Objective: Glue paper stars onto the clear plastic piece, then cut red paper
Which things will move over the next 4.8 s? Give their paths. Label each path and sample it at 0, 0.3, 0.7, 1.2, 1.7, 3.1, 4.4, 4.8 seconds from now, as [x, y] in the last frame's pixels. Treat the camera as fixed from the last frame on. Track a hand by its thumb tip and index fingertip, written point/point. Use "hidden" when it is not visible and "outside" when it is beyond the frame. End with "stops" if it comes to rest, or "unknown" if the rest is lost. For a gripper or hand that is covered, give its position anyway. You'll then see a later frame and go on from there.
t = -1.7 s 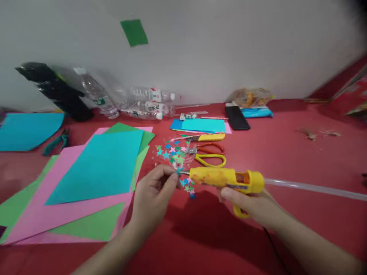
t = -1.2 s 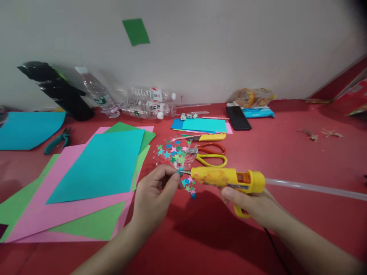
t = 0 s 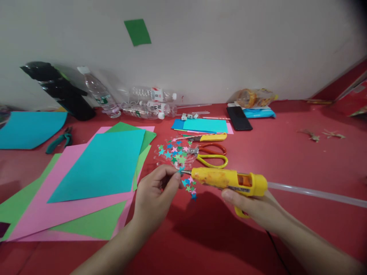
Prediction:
yellow hot glue gun: [233, 182] [233, 183] [235, 185] [233, 149] [221, 155] [213, 150] stops
teal paper star: [181, 171] [181, 171] [183, 175] [169, 156] [190, 172] hidden [183, 180] [183, 179]
left hand: [177, 174]/[180, 184] [176, 174]/[180, 184] [178, 181]/[182, 183] [168, 159]/[169, 164] [186, 171]/[186, 177] [175, 180]/[178, 174] [180, 185]/[185, 179] [181, 184]/[185, 180]
right hand: [217, 189]/[204, 179] [217, 190]/[203, 177] [219, 192]/[212, 183] [226, 157]/[229, 169] [213, 168]/[218, 175] [199, 167]/[199, 172] [191, 178]/[191, 185] [190, 175]/[189, 180]

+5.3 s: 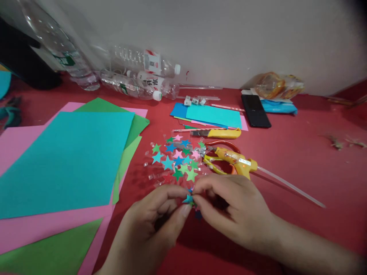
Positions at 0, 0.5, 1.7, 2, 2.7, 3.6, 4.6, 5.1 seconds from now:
teal paper star: [188, 199] [188, 196] [186, 194] [185, 193] [180, 192] [186, 195] [192, 188] [192, 188]
left hand: [187, 205]/[189, 202] [189, 200]/[185, 200] [184, 196]/[181, 197] [185, 193]/[180, 193] [185, 195]/[179, 187] [182, 198]/[186, 198] [162, 192]/[162, 187] [131, 168]/[136, 182]
right hand: [196, 195]/[197, 202] [196, 198]/[194, 201] [195, 200]/[190, 196] [198, 196]/[193, 192] [196, 203]/[191, 201] [196, 199]/[191, 201] [205, 196]/[197, 190] [218, 175]/[212, 175]

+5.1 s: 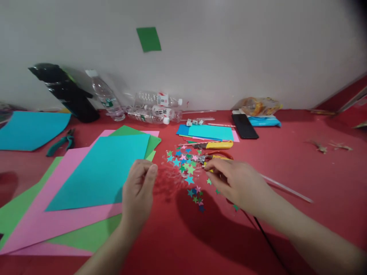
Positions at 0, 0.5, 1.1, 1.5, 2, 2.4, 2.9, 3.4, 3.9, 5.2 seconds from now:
yellow hot glue gun: [221, 158] [221, 158] [221, 158] [221, 158] [221, 158] [232, 165] [244, 161] [226, 185] [241, 183] [228, 205]
pink paper star: [198, 189] [198, 189] [198, 194] [198, 197] [198, 203] [190, 200] [180, 187] [205, 211] [191, 197] [175, 185]
left hand: [155, 166]/[157, 177] [159, 166]/[164, 170] [195, 203]/[195, 209] [197, 198]/[193, 214] [198, 197]/[192, 209] [193, 199]/[187, 211] [179, 186]/[178, 198] [206, 210]/[205, 224] [192, 199]/[187, 203] [172, 187]/[176, 197]
right hand: [211, 171]/[208, 173] [210, 166]/[203, 160] [200, 191]/[202, 193] [203, 192]/[206, 196] [211, 193]/[215, 190] [228, 173]/[244, 183] [233, 186]/[230, 187] [215, 205]/[210, 204] [220, 199]/[214, 197] [216, 214]/[216, 206]

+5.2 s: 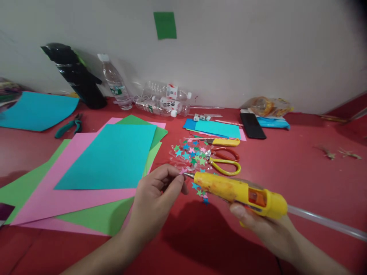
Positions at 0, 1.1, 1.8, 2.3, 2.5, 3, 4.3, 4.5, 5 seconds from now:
yellow hot glue gun: [242, 194] [242, 194] [265, 148] [232, 160] stops
pink paper star: [183, 174] [183, 174] [197, 184] [201, 187] [202, 189] [207, 197] [206, 169] [204, 165] [208, 178]
left hand: [181, 176]/[184, 186] [180, 176]/[183, 186] [194, 186]/[195, 197] [203, 187]/[197, 196] [203, 189]/[198, 198] [205, 194]/[202, 206] [200, 187]/[205, 170] [200, 183]/[203, 168] [199, 184]/[206, 177]
right hand: [226, 204]/[224, 197] [225, 201]/[221, 191] [252, 159]/[244, 163] [230, 163]/[243, 178] [222, 180]/[223, 185] [217, 201]/[211, 203] [218, 177]/[218, 181] [218, 177]/[219, 183] [218, 180]/[216, 187]

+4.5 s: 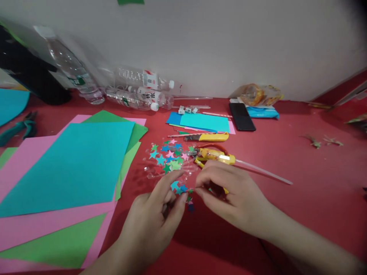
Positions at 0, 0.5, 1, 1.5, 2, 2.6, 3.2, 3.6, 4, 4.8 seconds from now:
clear plastic piece with stars: [170, 160] [170, 161] [170, 163] [170, 162] [170, 162] [175, 156] [179, 154] stops
teal paper star: [175, 186] [178, 188] [178, 191] [178, 191] [176, 192] hidden hidden [169, 173] [168, 171] hidden
pink paper star: [185, 172] [190, 187] [189, 189] [189, 190] [187, 189] [184, 187] [181, 186] [182, 184] [181, 183] [184, 176]
left hand: [180, 195]/[184, 175] [179, 196]/[188, 186] [180, 201]/[189, 191] [182, 199]/[190, 189] [184, 193]/[186, 192] [177, 187]/[185, 192] [176, 185]/[181, 188] [177, 187]/[182, 187] [177, 185]/[182, 188] [180, 175]/[181, 180]
right hand: [199, 188]/[201, 197] [200, 192]/[198, 199] [199, 189]/[198, 197] [197, 187]/[195, 195] [194, 188]/[193, 196] [193, 191]/[193, 197] [192, 191]/[193, 200] [194, 192]/[194, 199] [195, 187]/[194, 193] [203, 180]/[198, 185]

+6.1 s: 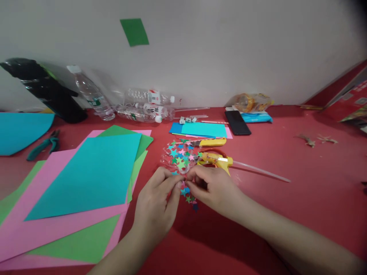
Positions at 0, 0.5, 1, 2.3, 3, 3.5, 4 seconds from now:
pink paper star: [183, 183] [184, 176] [183, 178] [176, 174] stops
dark blue paper star: [187, 190] [187, 190] [187, 190] [187, 190] [188, 190] [189, 190] [199, 201]
left hand: [178, 182]/[186, 178] [170, 177]/[176, 170] [176, 180]/[181, 169] [159, 178]/[156, 198] [186, 199]/[190, 199] [183, 196]/[186, 202] [196, 202]/[196, 208]
right hand: [189, 182]/[191, 187] [192, 182]/[188, 179] [190, 182]/[188, 180] [205, 168]/[206, 171] [211, 196]/[210, 200] [200, 205]/[196, 205] [200, 200]/[204, 202]

